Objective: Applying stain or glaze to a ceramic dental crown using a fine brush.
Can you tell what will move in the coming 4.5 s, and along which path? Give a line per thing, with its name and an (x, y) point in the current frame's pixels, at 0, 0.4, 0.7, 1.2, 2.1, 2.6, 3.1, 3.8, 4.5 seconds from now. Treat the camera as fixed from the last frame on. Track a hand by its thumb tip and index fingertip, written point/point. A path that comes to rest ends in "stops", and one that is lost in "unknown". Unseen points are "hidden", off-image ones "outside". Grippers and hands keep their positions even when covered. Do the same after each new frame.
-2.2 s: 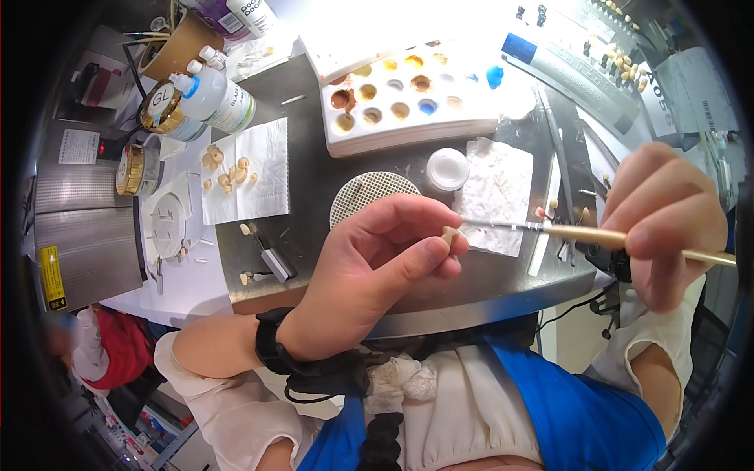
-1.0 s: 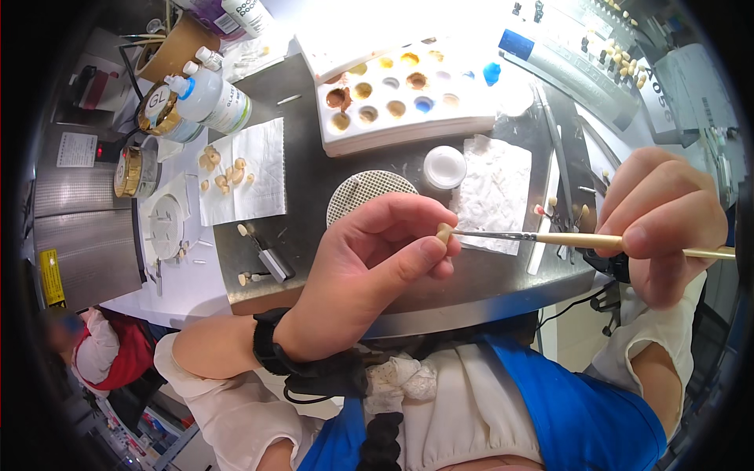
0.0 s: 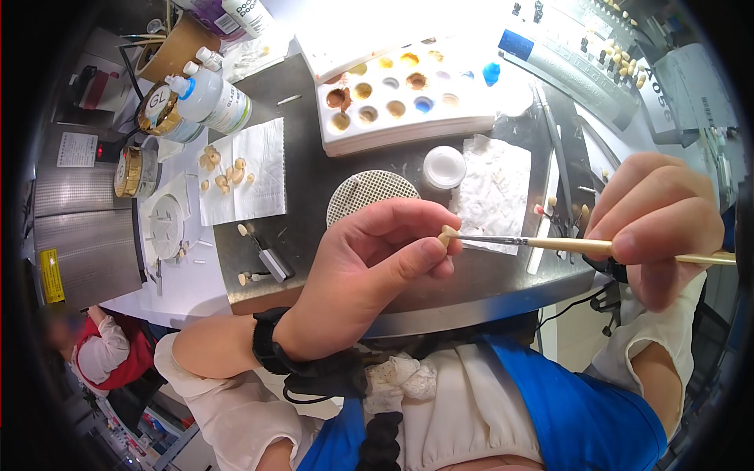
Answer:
fine brush with wooden handle: (598, 247) (602, 246) (598, 242) (605, 243) (603, 254) (605, 263) (605, 257) (642, 272) hidden
ceramic dental crown: (447, 235) (447, 235) (447, 235) (446, 235) (447, 236) (448, 238) (448, 238) (450, 241) (458, 381)
left hand: (438, 241)/(449, 223) (439, 241)/(451, 220) (438, 241)/(450, 220) (438, 243)/(451, 222) (438, 238)/(451, 222) (439, 244)/(451, 223) (442, 242)/(452, 224) (440, 251)/(451, 228) (449, 390)/(467, 373)
right hand: (639, 288)/(621, 249) (637, 281)/(623, 247) (636, 278)/(620, 248) (642, 279)/(626, 245) (648, 293)/(623, 251) (644, 302)/(625, 261) (647, 303)/(627, 259) (700, 302)/(675, 270) (627, 225)/(630, 200)

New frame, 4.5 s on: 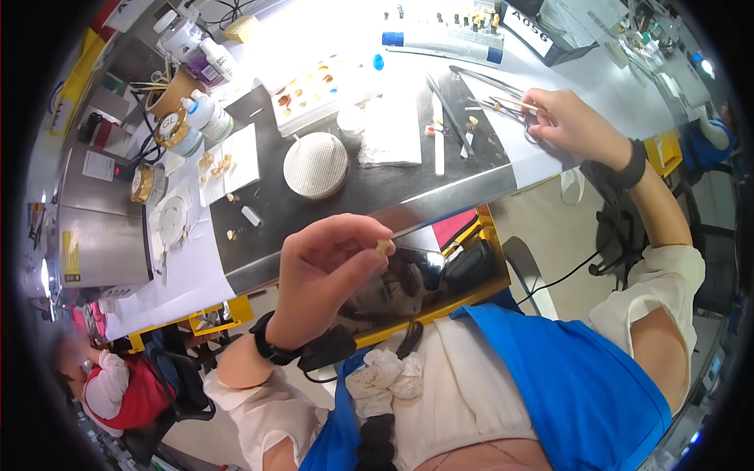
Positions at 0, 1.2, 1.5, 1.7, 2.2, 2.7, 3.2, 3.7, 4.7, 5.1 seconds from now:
fine brush with wooden handle: hidden (549, 238) (548, 237) (549, 234) (554, 229) (538, 240) (561, 61) (399, 33) (399, 53) (413, 95)
ceramic dental crown: (383, 246) (447, 192) (451, 198) (453, 199) (454, 197) (431, 202) (362, 164) (371, 158) (366, 164) (371, 168)
steel locking forceps: (515, 108) (519, 230) (518, 233) (515, 231) (517, 231) (492, 239) (414, 208) (412, 196) stops
left hand: (380, 259)/(387, 234) (436, 201)/(451, 184) (442, 206)/(455, 189) (442, 210)/(457, 191) (442, 210)/(458, 193) (495, 264)/(515, 240) (416, 213)/(433, 214) (406, 196)/(427, 192) (398, 191)/(419, 191) (400, 196)/(422, 197)
right hand: (538, 133)/(531, 112) (596, 279)/(561, 272) (588, 285)/(559, 270) (585, 279)/(558, 266) (568, 275)/(562, 264) (555, 279)/(530, 282) outside/(534, 26) (374, 47)/(384, 46) (376, 68)/(378, 67) (399, 114)/(420, 87)

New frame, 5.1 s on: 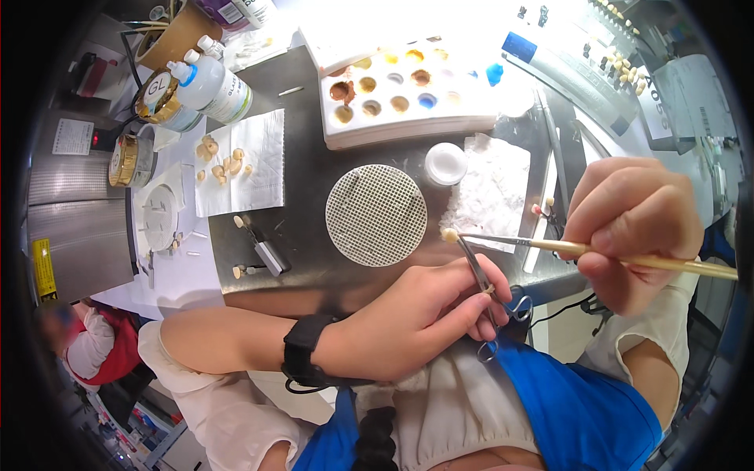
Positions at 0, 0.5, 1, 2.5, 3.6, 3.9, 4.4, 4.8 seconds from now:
fine brush with wooden handle: (595, 252) (598, 266) (603, 274) (592, 140) (594, 248) (596, 256) (596, 258) (591, 251)
right hand: (566, 274)/(605, 239) (552, 285)/(594, 254) (554, 306)/(597, 260) (551, 136)/(567, 143) (542, 280)/(585, 239) (546, 284)/(588, 247) stops

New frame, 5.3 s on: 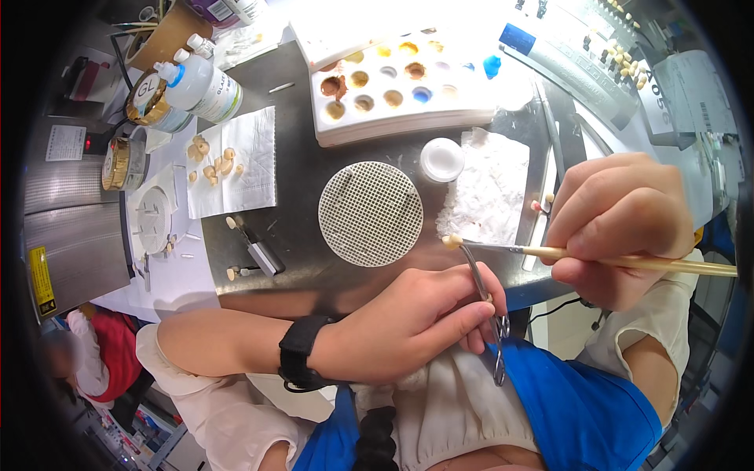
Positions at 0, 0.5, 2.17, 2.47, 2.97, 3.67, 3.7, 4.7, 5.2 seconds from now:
fine brush with wooden handle: (596, 257) (598, 260) (598, 260) (598, 258) (601, 270) (596, 270) (596, 270) (586, 151) (587, 242)
ceramic dental crown: (451, 241) (452, 247) (457, 249) (457, 249) (456, 250) (451, 254) (451, 254) (435, 241) (434, 233)
left hand: (486, 306)/(496, 313) (481, 311)/(494, 317) (478, 320)/(497, 322) (479, 319)/(498, 322) (478, 318)/(498, 321) (474, 319)/(499, 319) (474, 318)/(499, 319) (480, 304)/(500, 313) (480, 298)/(496, 314)
right hand: (545, 286)/(587, 250) (544, 295)/(590, 253) (558, 295)/(600, 255) (557, 296)/(598, 253) (555, 299)/(596, 255) (552, 304)/(591, 253) (549, 304)/(587, 255) (520, 151)/(537, 155) (551, 278)/(590, 229)

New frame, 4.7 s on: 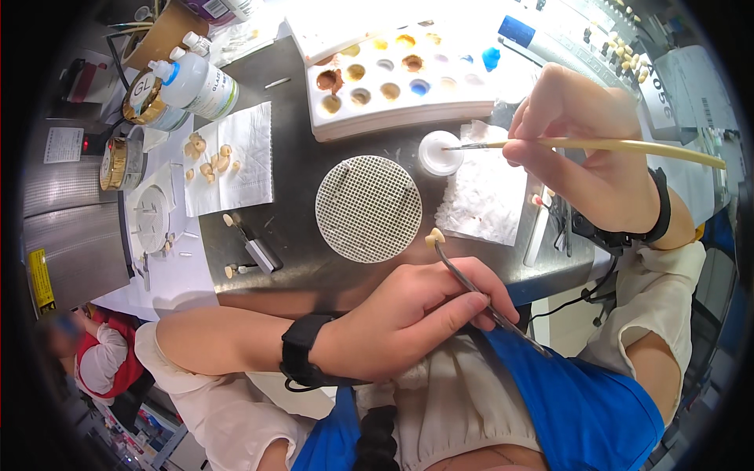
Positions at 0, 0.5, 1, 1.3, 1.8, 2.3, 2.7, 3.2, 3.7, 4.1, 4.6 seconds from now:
fine brush with wooden handle: (589, 144) (590, 237) (587, 239) (590, 246) (598, 202) (589, 159) (594, 231) (591, 230) (594, 246) (593, 239) (590, 235)
ceramic dental crown: (435, 237) (434, 228) (435, 228) (436, 229) (436, 227) (446, 213) (442, 210) stops
steel locking forceps: (487, 306) (481, 302) (480, 301) (481, 301) (479, 302) (472, 286) stops
left hand: (481, 301)/(501, 309) (481, 295)/(497, 311) (481, 297)/(498, 311) (480, 297)/(498, 311) (480, 291)/(493, 313) (475, 272)/(485, 297) (472, 269)/(487, 290) stops
right hand: (521, 144)/(539, 148) (555, 274)/(594, 223) (540, 284)/(580, 231) (540, 289)/(578, 239) (562, 210)/(579, 186) (520, 155)/(534, 153) (561, 254)/(593, 213) (544, 261)/(581, 226) (540, 271)/(582, 231) (541, 266)/(578, 228) (538, 261)/(574, 224)

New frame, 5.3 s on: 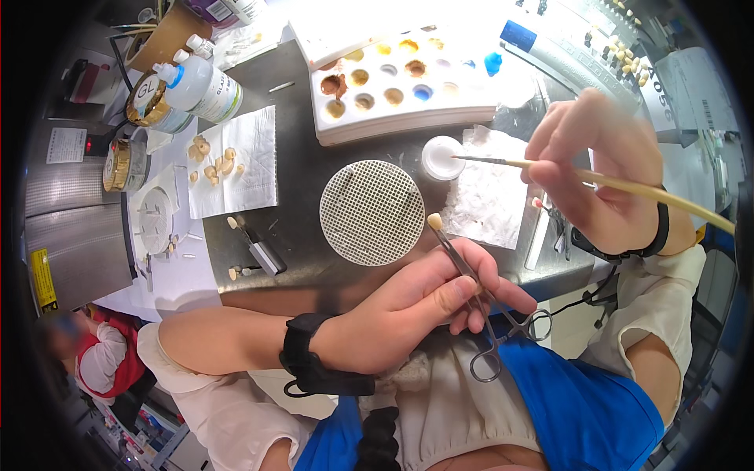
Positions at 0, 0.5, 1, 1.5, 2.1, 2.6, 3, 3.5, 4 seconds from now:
fine brush with wooden handle: (595, 178) (589, 173) (577, 252) (580, 253) (577, 245) (584, 255) (587, 253) (587, 244) (584, 243)
right hand: (537, 180)/(561, 167) (517, 168)/(542, 160) (531, 263)/(582, 244) (524, 255)/(577, 246) (528, 250)/(577, 242) (534, 245)/(580, 246) stops

